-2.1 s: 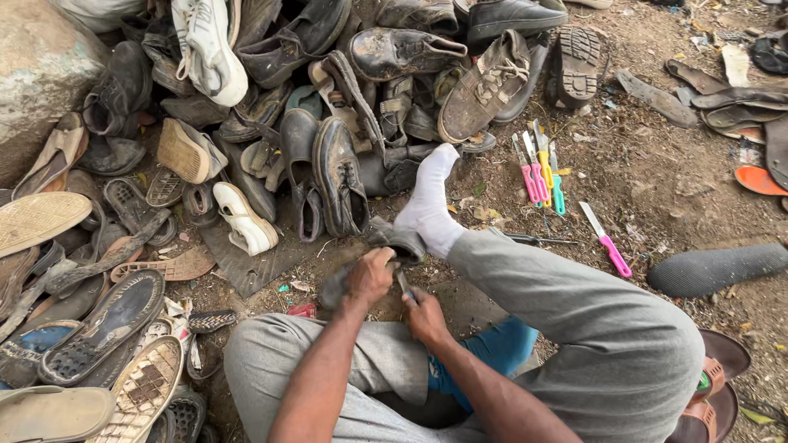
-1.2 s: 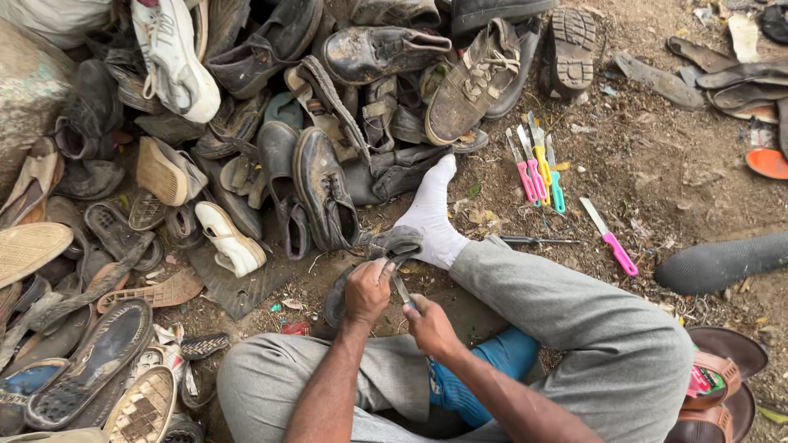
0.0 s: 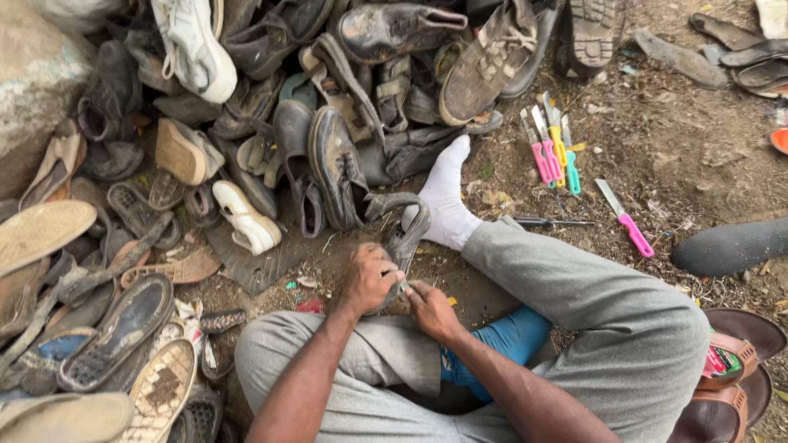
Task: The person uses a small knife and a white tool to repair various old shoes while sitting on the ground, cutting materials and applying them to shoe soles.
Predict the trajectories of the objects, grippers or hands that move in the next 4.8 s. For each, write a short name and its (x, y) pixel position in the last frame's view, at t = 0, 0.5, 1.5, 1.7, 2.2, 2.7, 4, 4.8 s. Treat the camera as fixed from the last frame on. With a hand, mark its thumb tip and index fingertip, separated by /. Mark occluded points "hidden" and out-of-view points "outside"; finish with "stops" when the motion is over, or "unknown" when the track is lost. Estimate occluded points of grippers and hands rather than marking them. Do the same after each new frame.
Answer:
blue-handled knife: (405, 288) (404, 312) (410, 348) (418, 288) (413, 283) (408, 278) (419, 262) (619, 174)
dusty dark shoe upper: (401, 224) (402, 226) (360, 229) (353, 240) (391, 221) (368, 230) (349, 273) hidden
worn dark shoe sole: (384, 281) (384, 280) (373, 278) (373, 278) (373, 278) (373, 278) (373, 278) (398, 267)
left hand: (403, 278)/(397, 275) (402, 268)/(404, 271) (388, 261)/(385, 263) (374, 282)/(356, 275) (397, 258)/(392, 260) (390, 264)/(380, 268) (382, 289)/(362, 297) (406, 279)/(396, 282)
right hand: (406, 293)/(403, 299) (405, 322)/(403, 333) (405, 342)/(400, 343) (420, 294)/(416, 286) (416, 268)/(407, 251) (421, 294)/(409, 269) (410, 298)/(424, 266) (552, 223)/(562, 244)

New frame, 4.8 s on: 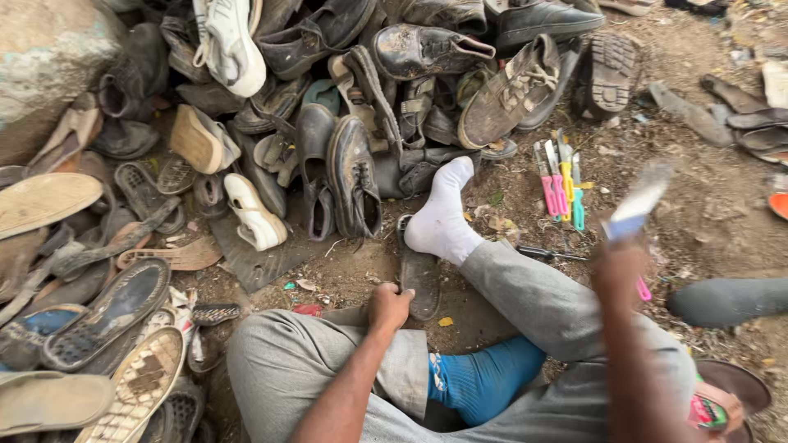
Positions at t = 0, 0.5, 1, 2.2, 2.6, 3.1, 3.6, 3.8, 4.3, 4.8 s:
blue-handled knife: (633, 209) (497, 251) (484, 265) (473, 260) (448, 276) (413, 290) (401, 286) (407, 295) (405, 292) (396, 290)
worn dark shoe sole: (420, 273) (418, 289) hidden hidden hidden hidden hidden hidden hidden hidden
black strap shoe (cut down to its sole): (314, 169) (314, 169) (314, 169) (377, 274) stops
left hand: (413, 291)/(402, 293) (384, 288)/(382, 292) (258, 277)/(255, 273) (362, 305)/(359, 305) (394, 277)/(385, 276) (384, 285)/(379, 290) (386, 284)/(380, 287) (386, 281)/(382, 282) (385, 292)/(380, 285) (385, 281)/(376, 281)
right hand: (562, 250)/(570, 271) (487, 271)/(494, 276) (471, 269)/(477, 272) (481, 269)/(474, 266) (456, 284)/(456, 272) (429, 319)/(424, 299) (423, 315)/(413, 287) (425, 323)/(419, 299) (416, 307)/(411, 287) (412, 307)/(403, 288)

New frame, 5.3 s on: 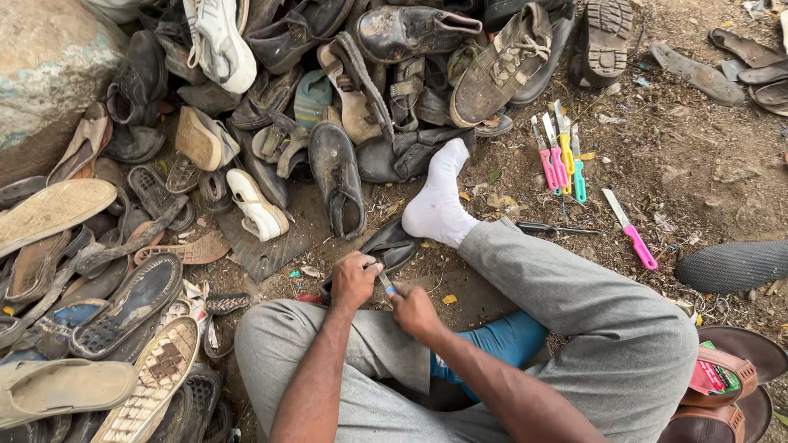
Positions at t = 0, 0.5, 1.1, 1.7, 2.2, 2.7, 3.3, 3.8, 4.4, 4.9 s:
blue-handled knife: (387, 285) (378, 304) (389, 317) (432, 326) (444, 342) (442, 347) (440, 322) (447, 336) (435, 265) (423, 290)
black strap shoe (cut down to its sole): (377, 256) (379, 255) (389, 263) (415, 255) (431, 269) (438, 271) (442, 267) (445, 268) (371, 279) (370, 277)
left hand: (379, 266)/(372, 263) (377, 262)/(370, 260) (387, 286)/(374, 287) (428, 270)/(416, 284) (436, 269)/(434, 283) (437, 263)/(442, 266) (457, 287)/(461, 274) (449, 312)/(445, 309) (426, 244)/(417, 242) (412, 242)/(406, 246)
right hand: (390, 297)/(384, 302) (377, 312)/(378, 315) (389, 326)/(388, 323) (434, 341)/(436, 330) (444, 357)/(447, 351) (440, 352)/(444, 345) (434, 326)/(431, 322) (440, 339)/(436, 338) (432, 271)/(430, 263) (421, 298)/(422, 288)

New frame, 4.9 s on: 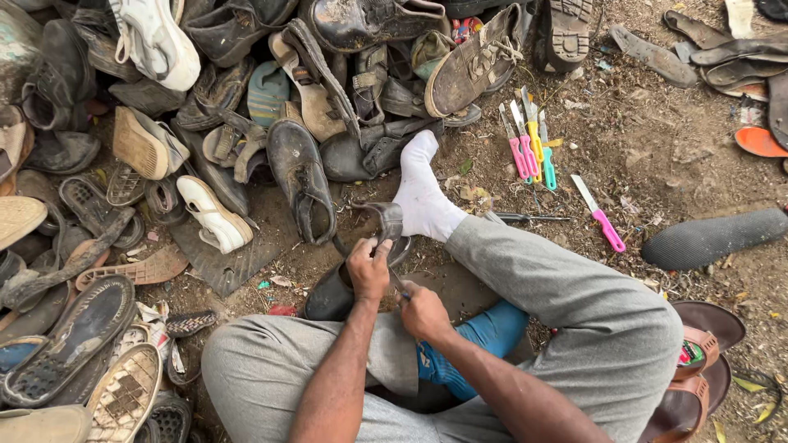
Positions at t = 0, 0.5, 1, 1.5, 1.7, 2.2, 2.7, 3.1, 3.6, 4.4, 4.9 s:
blue-handled knife: (401, 288) (393, 293) (398, 281) (383, 313) (389, 296) (380, 318) (350, 383) (385, 264) (365, 312) (390, 295) (406, 284)
black strap shoe (cut down to its sole): (346, 281) (344, 280) (344, 278) (365, 271) (375, 268) (382, 272) (364, 276) stops
black leather shoe upper with strap: hidden hidden hidden hidden hidden hidden (338, 232) (340, 235) (341, 254) (277, 286) (286, 254)
left hand: (387, 240)/(381, 245) (380, 239)/(376, 247) (382, 274)/(374, 278) (369, 261)/(366, 265) (376, 257)/(370, 268) (357, 252)/(359, 258) (327, 231)/(328, 244) (350, 266)/(337, 267) (327, 263)/(321, 273) (281, 307)/(270, 306) (345, 274)/(326, 268)
right hand: (400, 297)/(400, 287) (398, 310)/(401, 297) (397, 289)/(399, 278) (389, 333)/(390, 321) (384, 306)/(385, 303) (371, 321)/(374, 328) (341, 402)/(338, 388) (393, 285)/(394, 288) (368, 321)/(358, 303) (354, 331)/(354, 329) (415, 290)/(406, 273)

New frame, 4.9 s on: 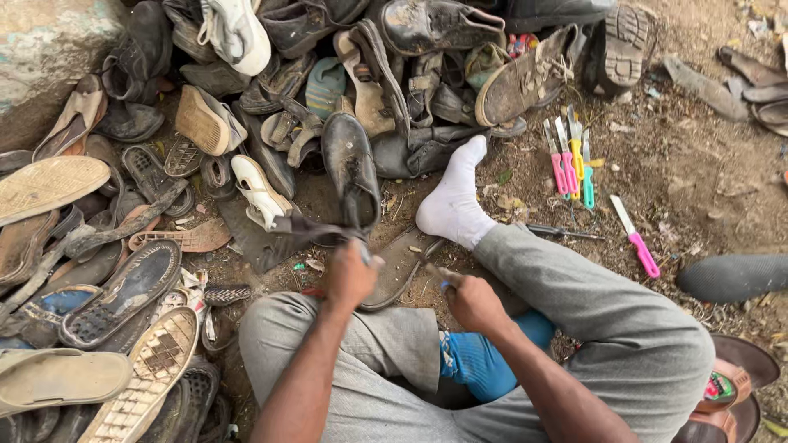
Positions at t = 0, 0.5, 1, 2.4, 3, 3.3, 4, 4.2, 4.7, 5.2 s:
blue-handled knife: (440, 278) (441, 304) (439, 297) (429, 297) (416, 290) (424, 297) (423, 297) (423, 297) (445, 259) (435, 259)
black leather shoe upper with strap: (327, 234) (357, 238) (360, 238) (363, 241) (364, 245) (339, 239) hidden hidden hidden hidden
left hand: (381, 261)/(363, 253) (405, 299)/(381, 254) (405, 300)/(382, 250) (394, 307)/(383, 251) (380, 276)/(379, 268) (324, 255)/(324, 241) (635, 203)/(648, 153) (413, 232)/(396, 227) (356, 275)/(355, 289) (235, 259)/(233, 240)
right hand: (448, 285)/(440, 268) (454, 320)/(441, 307) (449, 309)/(445, 303) (443, 311)/(445, 314) (431, 307)/(422, 291) (438, 319)/(433, 310) (439, 315)/(438, 315) (438, 313)/(433, 308) (453, 284)/(450, 262) (447, 282)/(443, 261)

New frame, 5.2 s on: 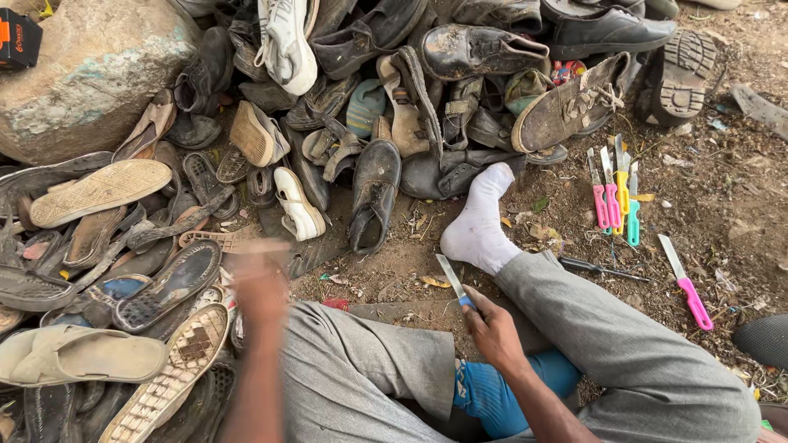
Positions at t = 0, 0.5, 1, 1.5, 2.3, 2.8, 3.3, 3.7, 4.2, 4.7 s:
blue-handled knife: (456, 284) (468, 279) (456, 290) (419, 276) (424, 297) (422, 318) (455, 331) (464, 334) (456, 324) (463, 340)
dusty black lace-up shoe: (374, 194) (400, 249) (414, 247) (408, 253) (412, 250) (422, 250) (447, 266) (461, 269) (463, 269) (471, 271)
left hand: (265, 270)/(265, 251) (381, 287)/(380, 288) (406, 276)/(405, 278) (407, 277)/(408, 283) (406, 272)/(401, 272) (420, 276)/(411, 279) (447, 281)/(452, 283) (451, 279)/(458, 279) (440, 274)/(449, 273) (449, 311)/(463, 303)
right hand: (465, 309)/(463, 287) (473, 300)/(472, 277) (464, 315)/(465, 293) (437, 303)/(425, 276) (434, 317)/(430, 293) (424, 336)/(425, 324) (453, 344)/(458, 320) (461, 344)/(466, 320) (454, 333)/(464, 315) (459, 349)/(463, 326)

